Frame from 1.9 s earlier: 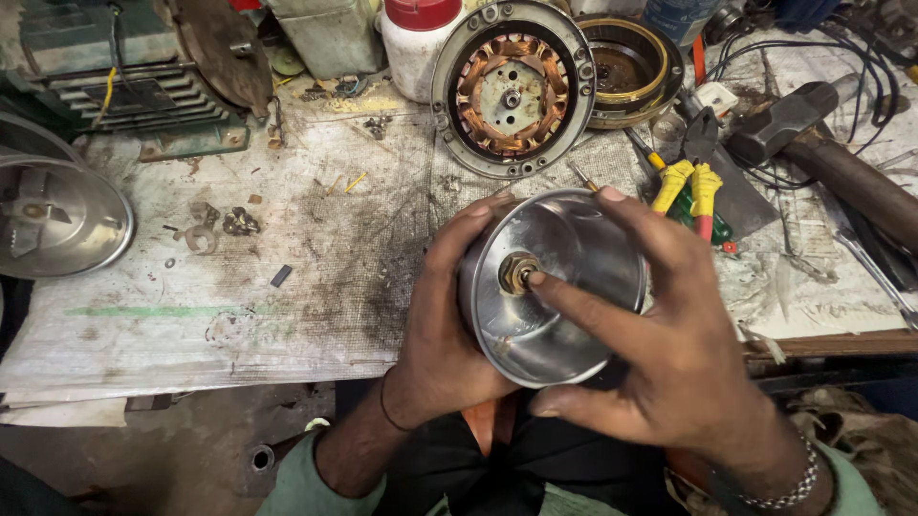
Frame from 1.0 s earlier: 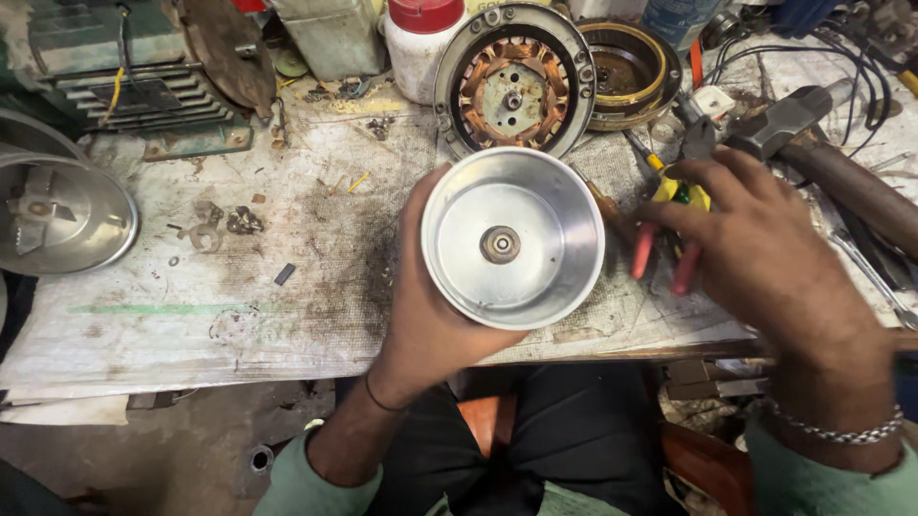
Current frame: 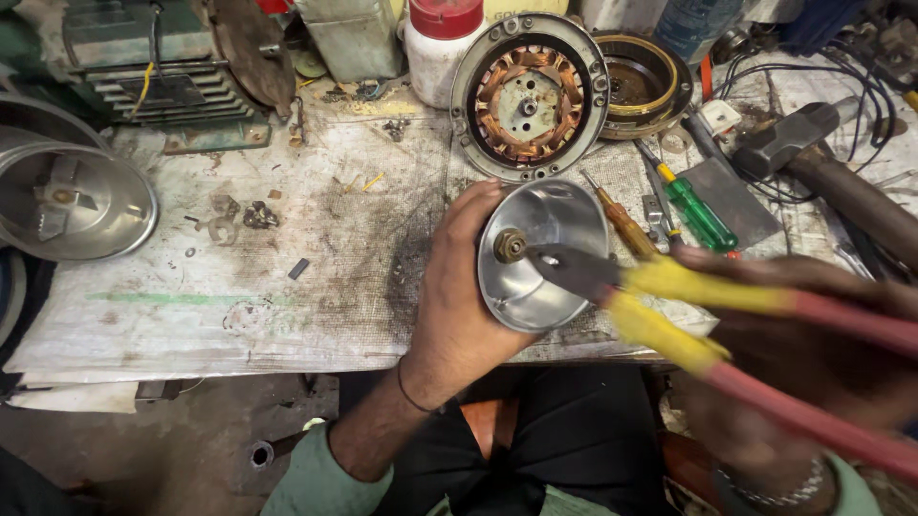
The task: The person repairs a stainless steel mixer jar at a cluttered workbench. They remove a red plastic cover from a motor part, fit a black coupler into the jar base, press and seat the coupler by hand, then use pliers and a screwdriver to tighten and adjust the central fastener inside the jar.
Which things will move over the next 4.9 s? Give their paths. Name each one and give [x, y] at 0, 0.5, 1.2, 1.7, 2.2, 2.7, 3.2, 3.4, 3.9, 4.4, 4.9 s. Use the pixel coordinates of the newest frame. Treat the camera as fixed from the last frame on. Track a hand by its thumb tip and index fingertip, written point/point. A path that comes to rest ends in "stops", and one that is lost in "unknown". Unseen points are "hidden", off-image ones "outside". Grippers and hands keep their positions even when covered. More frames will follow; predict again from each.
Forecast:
small stainless steel mixer jar: [542, 255] [539, 256] [539, 253] [539, 255] [532, 251] [526, 246] [491, 224] [437, 204] [443, 200] [475, 218] [503, 237]
pliers with red and yellow handles: [696, 315] [674, 290] [666, 295] [731, 339] [713, 327] [653, 304] [893, 199] [880, 158] [756, 215] [742, 216] [746, 231]
hammer with wooden handle: [832, 181] [832, 181] [832, 181] [832, 181] [832, 181] [832, 181] [832, 181] [832, 181] [832, 181] [832, 181] [910, 180]
left hand: [564, 306]/[493, 191] [568, 303]/[488, 191] [571, 303]/[485, 192] [571, 308]/[479, 196] [566, 306]/[465, 190] [566, 297]/[465, 184] [532, 280]/[425, 172] [497, 272]/[378, 161] [501, 271]/[409, 164] [525, 289]/[438, 174] [536, 309]/[465, 184]
right hand: [728, 384]/[787, 265] [688, 354]/[786, 248] [691, 377]/[775, 265] [741, 402]/[835, 278] [714, 380]/[813, 273] [675, 333]/[746, 243] [867, 265]/outside [861, 194]/outside [769, 294]/[756, 245] [745, 291]/[747, 247] [863, 230]/[911, 214]

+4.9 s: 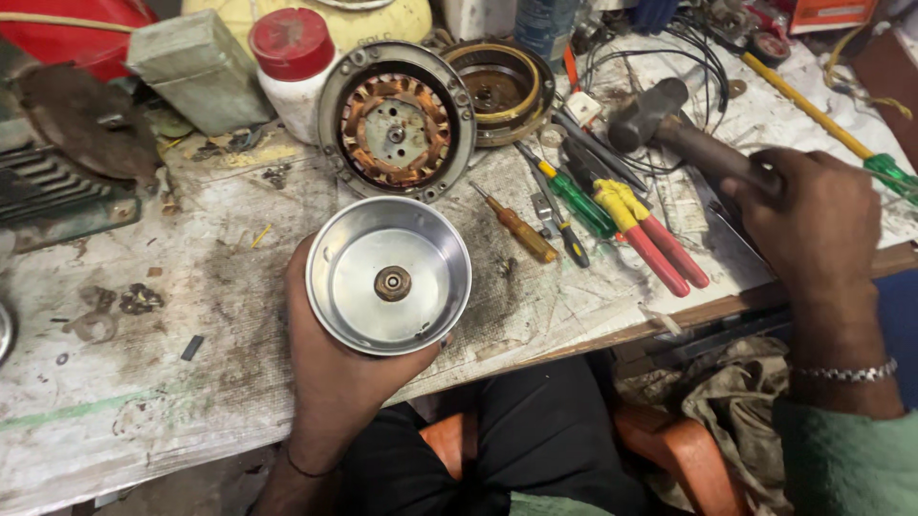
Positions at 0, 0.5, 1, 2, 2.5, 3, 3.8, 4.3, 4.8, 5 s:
small stainless steel mixer jar: [389, 275] [418, 287] [429, 289] [433, 293] [440, 298] [441, 296] [425, 287] [433, 294] [439, 318] [439, 318]
hammer with wooden handle: [720, 158] [733, 134] [704, 137] stops
dark steel chisel: [600, 151] [600, 151] [599, 148] [487, 282] [499, 296] [480, 317] [459, 298] [457, 300] [477, 324] [504, 311]
left hand: [440, 338]/[336, 232] [463, 336]/[355, 234] [463, 340]/[367, 234] [476, 339]/[378, 238] [480, 342]/[381, 242] [481, 345]/[385, 244] [471, 358]/[412, 331] [465, 361]/[431, 298] [465, 330]/[440, 279] [451, 320]/[453, 280]
right hand: [728, 189]/[762, 168] [671, 172]/[671, 154] [625, 160]/[620, 145] [490, 282]/[601, 231] [496, 285]/[592, 225] [484, 292]/[541, 268] [472, 288]/[509, 237] [474, 289]/[501, 243] [482, 306]/[518, 284] [489, 293]/[550, 266]

